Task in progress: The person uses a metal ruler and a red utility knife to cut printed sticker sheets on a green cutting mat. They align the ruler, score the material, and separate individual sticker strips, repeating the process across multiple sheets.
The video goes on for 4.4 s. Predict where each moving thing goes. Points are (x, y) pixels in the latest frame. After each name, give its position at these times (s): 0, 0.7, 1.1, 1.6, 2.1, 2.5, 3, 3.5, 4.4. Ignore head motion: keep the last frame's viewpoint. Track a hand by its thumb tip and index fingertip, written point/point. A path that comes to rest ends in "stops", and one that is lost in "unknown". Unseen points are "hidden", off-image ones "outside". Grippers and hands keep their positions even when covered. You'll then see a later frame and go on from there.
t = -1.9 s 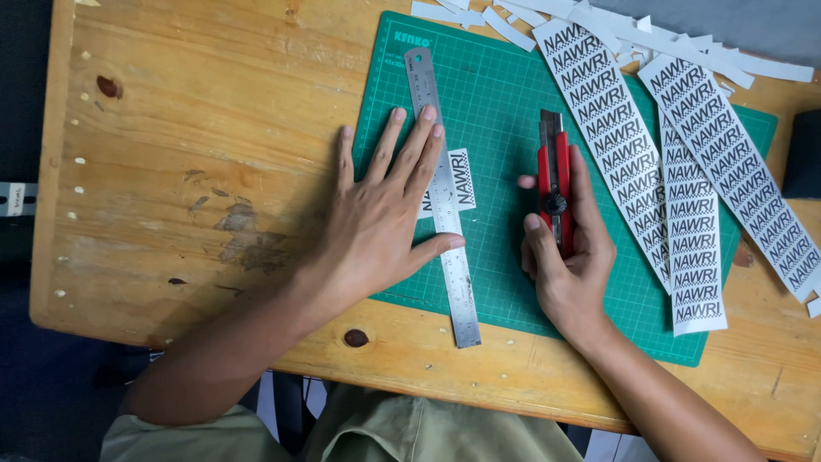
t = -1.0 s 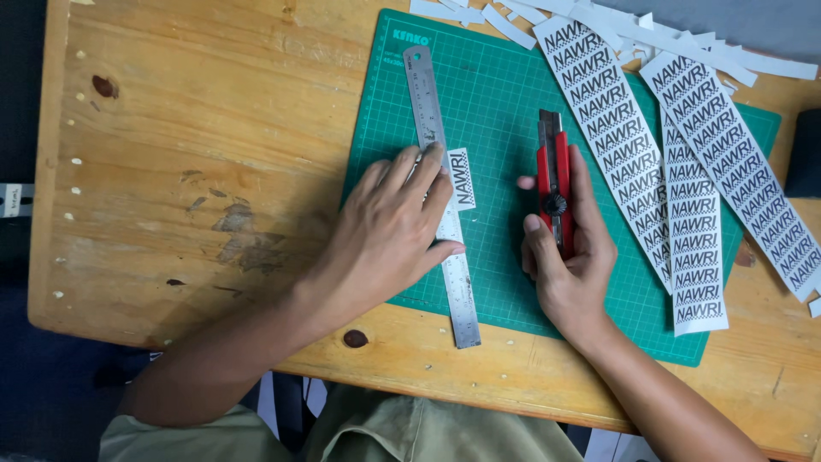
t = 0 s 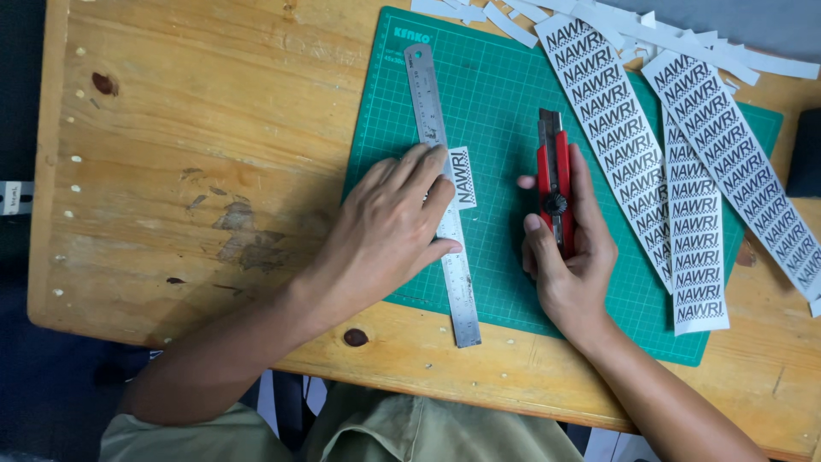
red utility knife: (554, 182) (554, 183) (554, 183) (553, 183) (533, 189) (496, 201) (475, 189) (462, 194) (524, 227)
left hand: (456, 249)/(443, 192) (457, 248)/(444, 193) (455, 248)/(449, 188) (455, 248)/(445, 190) (452, 247)/(435, 204) (446, 246)/(436, 192) stops
right hand: (534, 214)/(580, 148) (534, 215)/(578, 148) (533, 215)/(577, 148) (533, 216)/(578, 149) (521, 217)/(548, 156) (490, 228)/(498, 168) (481, 225)/(472, 158) (482, 248)/(465, 176) (520, 258)/(513, 191)

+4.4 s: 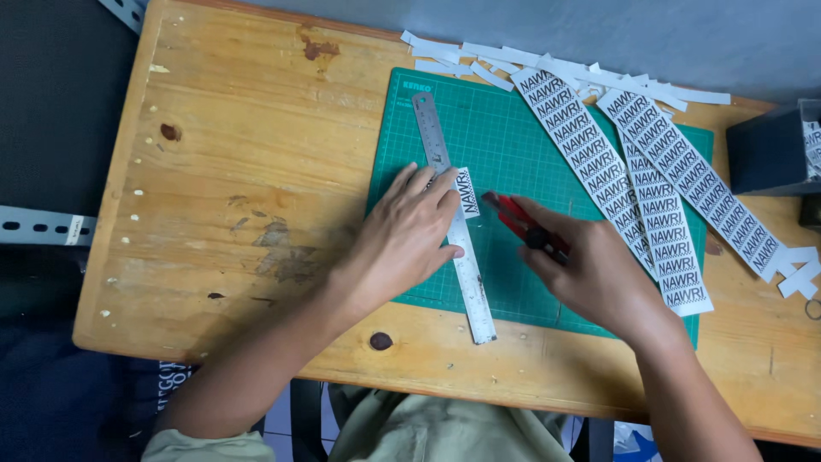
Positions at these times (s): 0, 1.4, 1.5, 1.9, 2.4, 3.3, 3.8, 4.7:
red utility knife: (526, 227) (502, 203) (502, 203) (503, 204) (513, 210) (486, 256) (519, 223) (534, 223)
small NAWRI sticker: (467, 193) (467, 193) (467, 193) (467, 193) (467, 193) (467, 193) (467, 193) (491, 193)
left hand: (457, 253)/(452, 203) (458, 252)/(448, 204) (458, 252)/(449, 203) (458, 253)/(449, 205) (458, 249)/(448, 208) (461, 251)/(447, 210) (465, 247)/(464, 190) (469, 258)/(490, 189)
right hand: (526, 253)/(513, 199) (494, 223)/(490, 181) (494, 222)/(490, 181) (495, 222)/(489, 180) (510, 232)/(505, 182) (510, 304)/(492, 238) (524, 245)/(510, 201) (535, 242)/(530, 193)

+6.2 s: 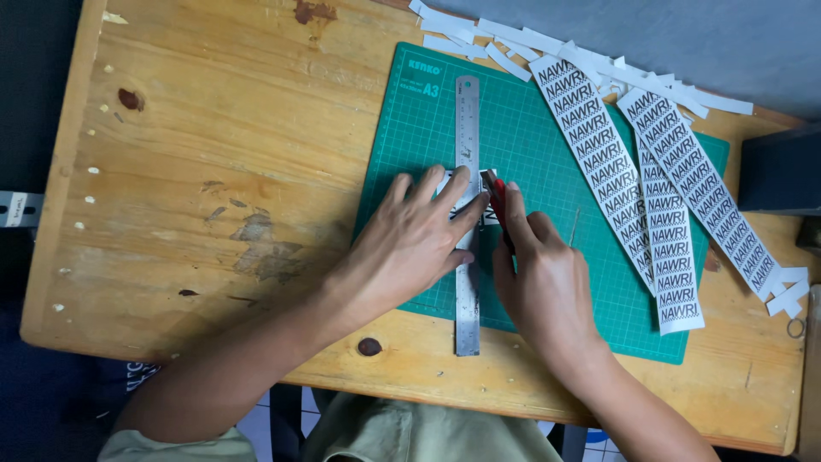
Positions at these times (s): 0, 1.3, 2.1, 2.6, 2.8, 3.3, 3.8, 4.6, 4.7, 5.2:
red utility knife: (502, 209) (512, 138) (548, 204) (542, 212) (541, 212) (539, 212) (554, 207) (496, 214) stops
left hand: (467, 256)/(484, 199) (469, 264)/(489, 195) (483, 274)/(483, 182) (483, 274)/(501, 184) (488, 270)/(502, 183) (489, 264)/(501, 183) (491, 278)/(498, 186) (470, 270)/(474, 203) (467, 269)/(472, 203) (462, 261)/(465, 202)
right hand: (508, 240)/(506, 191) (530, 152)/(500, 135) (548, 222)/(544, 184) (536, 225)/(535, 187) (536, 225)/(536, 187) (535, 224)/(535, 187) (544, 230)/(555, 189) (498, 242)/(503, 192) stops

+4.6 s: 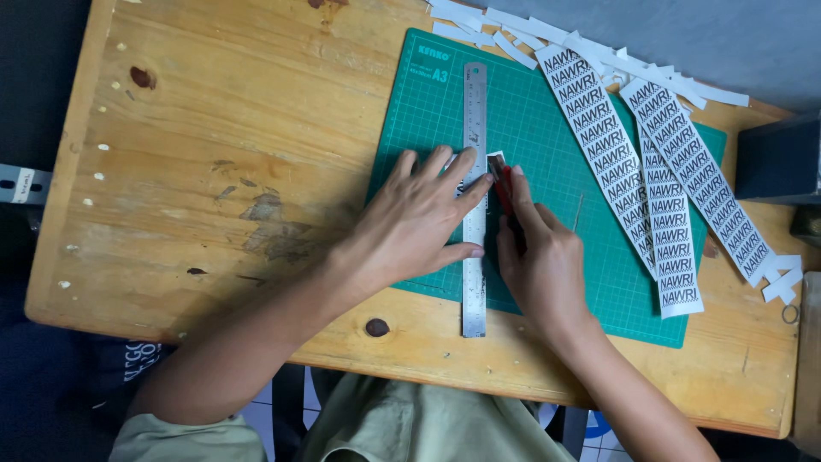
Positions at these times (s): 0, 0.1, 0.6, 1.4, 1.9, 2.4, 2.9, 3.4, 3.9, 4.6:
red utility knife: (505, 196) (504, 194) (504, 194) (501, 193) (494, 190) (536, 200) (559, 209) (664, 227) outside (796, 225)
small NAWRI sticker: (495, 176) (496, 173) (496, 173) (496, 173) (496, 173) (496, 173) (504, 182) (607, 176) outside hidden
left hand: (479, 250)/(484, 184) (477, 250)/(482, 184) (472, 242)/(476, 183) (470, 240)/(476, 179) (470, 240)/(476, 179) (477, 223)/(483, 168) (493, 230)/(513, 174) (558, 233)/(634, 184) (781, 206)/outside (708, 194)/(773, 160)
right hand: (507, 224)/(513, 173) (507, 220)/(512, 169) (505, 223)/(511, 172) (506, 223)/(509, 171) (504, 228)/(501, 168) (525, 228)/(536, 170) (560, 235)/(555, 189) (652, 252)/(657, 193) (817, 241)/outside (769, 242)/outside

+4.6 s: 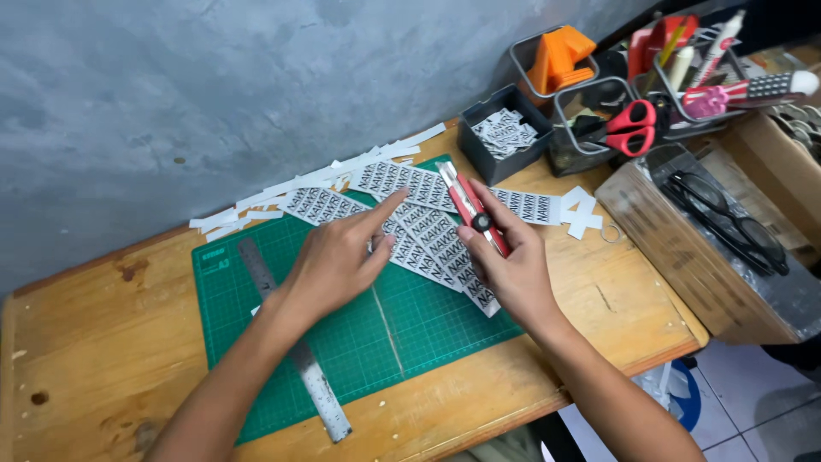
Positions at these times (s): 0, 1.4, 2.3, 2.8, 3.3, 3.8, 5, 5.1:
red utility knife: (472, 209) (330, 307) (329, 305) (326, 306) (325, 307) (326, 307) (328, 306) (334, 306)
left hand: (384, 239)/(406, 191) (290, 348)/(244, 283) (295, 368)/(250, 292) (291, 365)/(248, 290) (291, 364)/(248, 290) (291, 364)/(248, 290) (296, 369)/(258, 314) (297, 367)/(259, 313)
right hand: (465, 232)/(475, 184) (332, 325)/(319, 287) (332, 324)/(319, 286) (327, 325)/(313, 286) (326, 326)/(313, 286) (329, 326)/(315, 286) (332, 325)/(317, 286) (338, 325)/(327, 290)

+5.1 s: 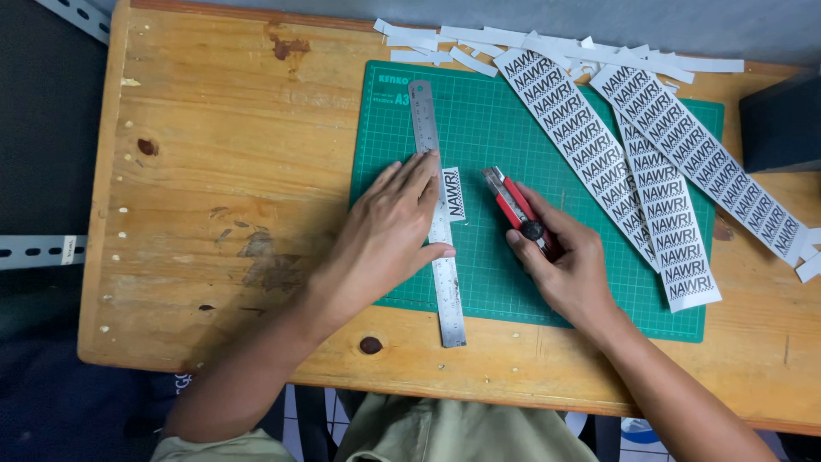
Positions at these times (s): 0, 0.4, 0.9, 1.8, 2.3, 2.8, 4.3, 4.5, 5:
red utility knife: (520, 213) (477, 226) (463, 205) (454, 240) (535, 238) (547, 222) (814, 214) (714, 217) (505, 209)
metal ruler: (437, 213) (438, 216) (433, 213) (429, 212) (429, 217) (441, 222) (478, 232) (468, 227) (434, 227)
small NAWRI sticker: (454, 194) (454, 194) (454, 194) (454, 194) (473, 189) (497, 176) hidden hidden hidden
left hand: (452, 257)/(437, 179) (455, 265)/(436, 183) (448, 266)/(434, 184) (452, 264)/(433, 189) (460, 265)/(452, 185) (495, 278)/(507, 181) (598, 200)/(647, 146) (486, 242)/(482, 139) (466, 260)/(443, 146)
right hand: (514, 235)/(520, 191) (476, 252)/(476, 189) (462, 239)/(466, 176) (478, 297)/(459, 226) (532, 261)/(531, 214) (540, 241)/(542, 191) (775, 223)/outside (688, 228)/(741, 180) (497, 234)/(502, 183)

